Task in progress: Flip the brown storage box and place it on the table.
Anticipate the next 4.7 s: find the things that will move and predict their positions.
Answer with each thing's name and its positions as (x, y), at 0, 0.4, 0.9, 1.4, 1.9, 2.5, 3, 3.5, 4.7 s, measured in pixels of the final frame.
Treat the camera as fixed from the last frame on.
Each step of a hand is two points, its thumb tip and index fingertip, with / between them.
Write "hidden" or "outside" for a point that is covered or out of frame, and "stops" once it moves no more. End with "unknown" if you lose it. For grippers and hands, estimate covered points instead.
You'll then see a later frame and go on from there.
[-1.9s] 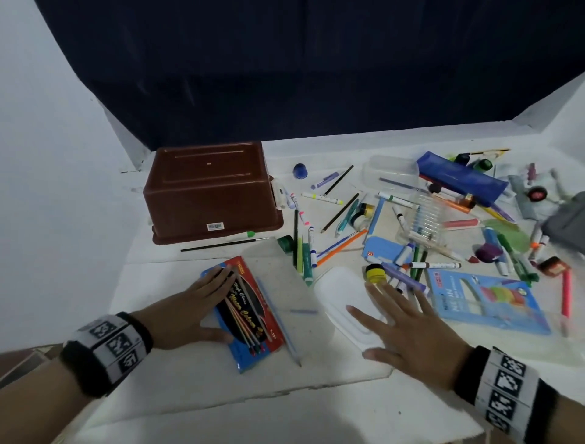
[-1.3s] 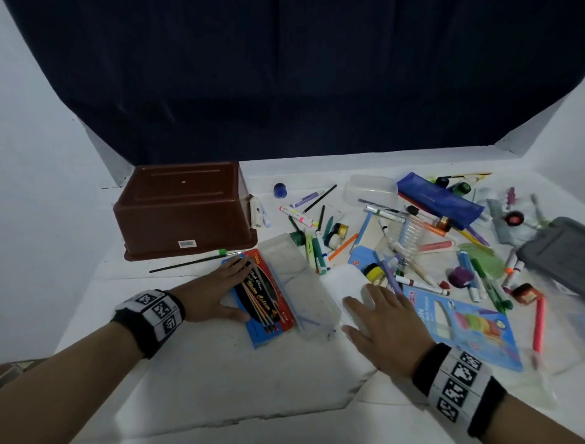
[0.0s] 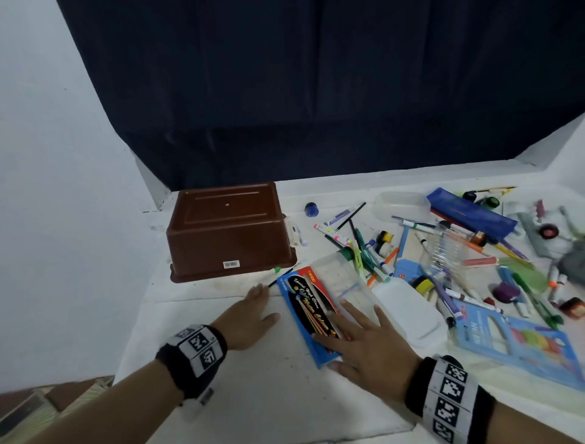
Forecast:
brown storage box: (230, 230) (230, 230) (230, 230) (230, 230) (230, 230) (230, 230) (230, 230) (228, 229) (220, 327)
red and blue colored pencil box: (311, 311) (322, 321) (322, 324) (327, 325) (328, 314) stops
long transparent plastic box: (347, 288) (360, 306) (375, 325) (376, 313) stops
black paint bottle: hidden hidden (475, 400) (434, 282) (400, 271) stops
thin black paintbrush: (277, 280) (290, 272) (302, 268) (303, 273) (301, 292) (301, 291) (307, 281) stops
white marker with green cap: (270, 273) (270, 273) (270, 273) (270, 273) (268, 273) (311, 260) hidden hidden hidden
left hand: (278, 311)/(267, 282) (315, 313)/(304, 300) (326, 316)/(320, 304) (318, 301)/(325, 287) (264, 291)/(262, 270) (300, 268)/(313, 268) (187, 220)/(189, 211) (173, 217)/(165, 208) (116, 389)/(36, 330)
right hand: (337, 373)/(333, 353) (391, 361)/(379, 326) (469, 421)/(458, 399) (432, 292)/(429, 280) (366, 331)/(357, 298) (354, 319)/(347, 295) (285, 220)/(285, 213) (263, 212)/(270, 208) (293, 347)/(318, 274)

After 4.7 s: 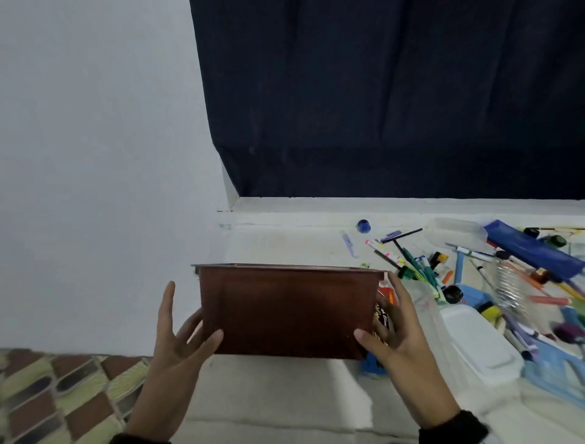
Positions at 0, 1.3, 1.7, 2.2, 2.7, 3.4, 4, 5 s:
brown storage box: (288, 310) (292, 348) stops
gray storage box lid: outside outside outside outside outside outside (573, 271) (428, 253)
left hand: (219, 335)/(176, 278) (307, 399)/(313, 394) (536, 373)/(549, 381) outside outside outside outside (392, 281)/(383, 234)
right hand: (357, 332)/(385, 273) (529, 417)/(514, 380) outside outside outside outside outside (556, 257)/(552, 235)

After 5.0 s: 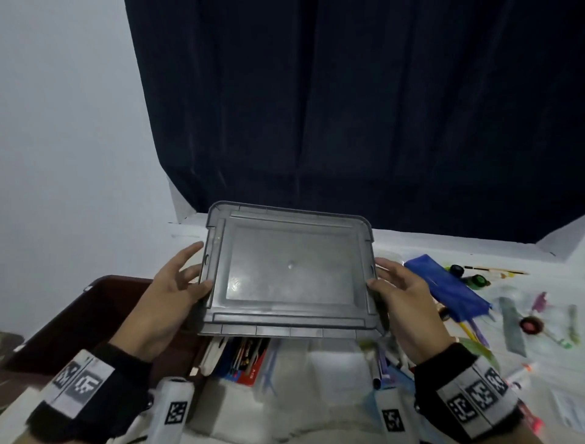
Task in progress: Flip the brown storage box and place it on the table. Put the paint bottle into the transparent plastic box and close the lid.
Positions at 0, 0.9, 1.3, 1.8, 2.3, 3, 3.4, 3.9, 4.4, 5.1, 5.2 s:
gray storage box lid: (288, 270) (163, 224) (171, 263) (171, 274) (180, 276) stops
long transparent plastic box: (291, 348) (291, 348) (291, 348) (291, 348) (291, 348) (291, 348) (291, 348) (298, 344) (328, 370) (350, 432) (351, 434)
long transparent lid: hidden hidden hidden hidden hidden hidden hidden (439, 426) outside outside outside
left hand: (209, 283)/(208, 242) (74, 200)/(75, 180) (72, 231)/(106, 244) (77, 257)/(109, 254) (64, 254)/(105, 239) (301, 370)/(294, 339) (307, 386)/(291, 346) (296, 337)/(300, 333) (310, 359)/(307, 349) (287, 395)/(318, 399) (287, 396)/(322, 403)
right hand: (371, 280)/(369, 260) (222, 226)/(219, 215) (206, 271)/(206, 262) (203, 278)/(206, 273) (228, 270)/(230, 245) (418, 434)/(410, 403) outside/(396, 398) (411, 417)/(418, 338) outside/(471, 429) outside outside/(428, 431)

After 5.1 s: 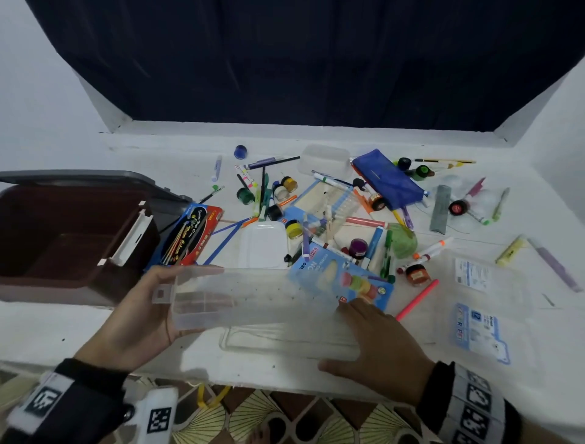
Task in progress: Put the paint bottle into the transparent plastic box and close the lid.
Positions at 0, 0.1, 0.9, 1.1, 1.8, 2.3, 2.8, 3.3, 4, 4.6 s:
long transparent plastic box: (251, 298) (251, 299) (290, 319) (291, 321) (303, 323) (290, 314) (307, 295) (305, 295) stops
long transparent lid: (297, 339) (297, 333) (291, 330) (291, 332) (304, 334) (289, 324) (305, 303) (303, 303) hidden hidden
left hand: (182, 271)/(220, 274) (183, 272)/(220, 276) (246, 286)/(251, 293) (242, 365)/(259, 298) (254, 348)/(277, 282) (234, 334)/(244, 280) (257, 322)/(264, 266) (257, 326)/(261, 269) (279, 231)/(289, 220) (300, 230)/(303, 220)
right hand: (315, 363)/(330, 304) (316, 351)/(330, 294) (332, 348)/(336, 290) (334, 345)/(336, 283) (345, 361)/(344, 294) (336, 349)/(336, 286) (353, 316)/(349, 263) (354, 313)/(350, 261) (398, 263)/(402, 249) (415, 270)/(418, 266)

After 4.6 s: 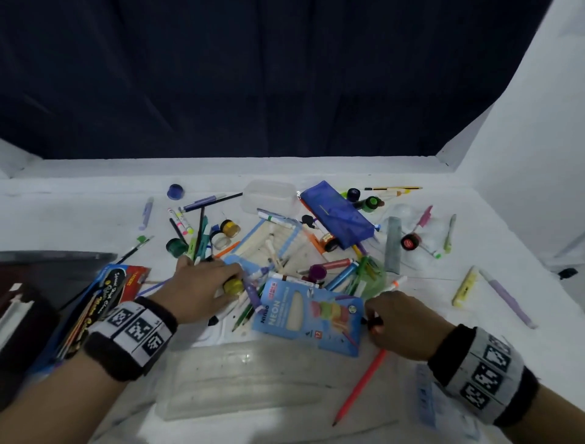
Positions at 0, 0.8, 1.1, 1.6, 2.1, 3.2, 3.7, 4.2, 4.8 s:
yellow paint bottle: (233, 286) (258, 330) (271, 372) (284, 384) stops
orange paint bottle: (373, 321) (316, 338) (310, 372) (310, 381) stops
black paint bottle: (211, 266) (211, 266) (211, 266) (211, 266) (211, 266) (208, 264) (207, 263) (211, 263) (277, 342)
purple paint bottle: (317, 273) (317, 273) (317, 273) (317, 273) (317, 273) (318, 271) (318, 269) (310, 277) (303, 341)
left hand: (238, 291)/(243, 277) (273, 352)/(266, 320) (287, 397)/(282, 362) (294, 399)/(294, 362) (290, 392)/(291, 369) (209, 271)/(217, 257) (211, 264)/(214, 254) (214, 266)/(223, 243) (286, 357)/(286, 325)
right hand: (371, 329)/(374, 323) (308, 356)/(307, 333) (302, 395)/(295, 365) (305, 394)/(295, 371) (305, 394)/(298, 376) (317, 273)/(316, 270) (314, 273)/(316, 266) (314, 288)/(309, 249) (302, 351)/(303, 341)

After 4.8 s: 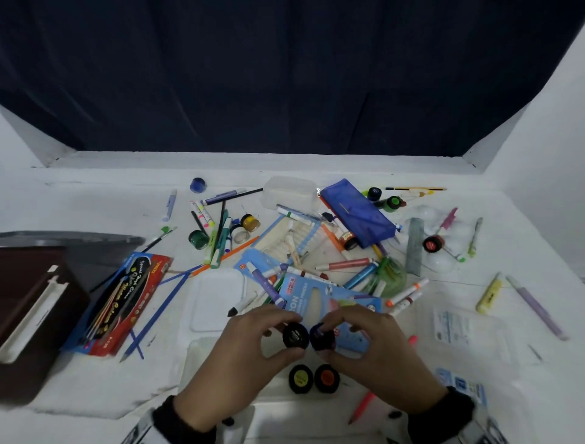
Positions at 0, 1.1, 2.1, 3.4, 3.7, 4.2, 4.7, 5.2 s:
black paint bottle: (295, 336) (300, 351) (298, 352) (298, 352) (298, 352) hidden hidden hidden
purple paint bottle: (322, 337) (323, 351) (322, 351) (322, 351) (322, 351) hidden hidden hidden
white paint bottle: (239, 233) (239, 233) (236, 233) (219, 263) (224, 329) (249, 374) (254, 378) (254, 376)
brown-orange paint bottle: (348, 242) (348, 242) (352, 237) (308, 271) (292, 320) (276, 377) (273, 384) (270, 378)
left hand: (305, 352)/(306, 320) (300, 352)/(308, 330) (244, 243)/(238, 233) (230, 276)/(221, 252) (240, 355)/(231, 321) (258, 395)/(261, 359) (257, 396)/(262, 368) (248, 392)/(251, 358)
right hand: (321, 346)/(323, 337) (318, 346)/(312, 332) (352, 243)/(344, 235) (312, 269)/(295, 256) (283, 334)/(277, 313) (265, 391)/(262, 367) (260, 394)/(270, 374) (252, 390)/(259, 367)

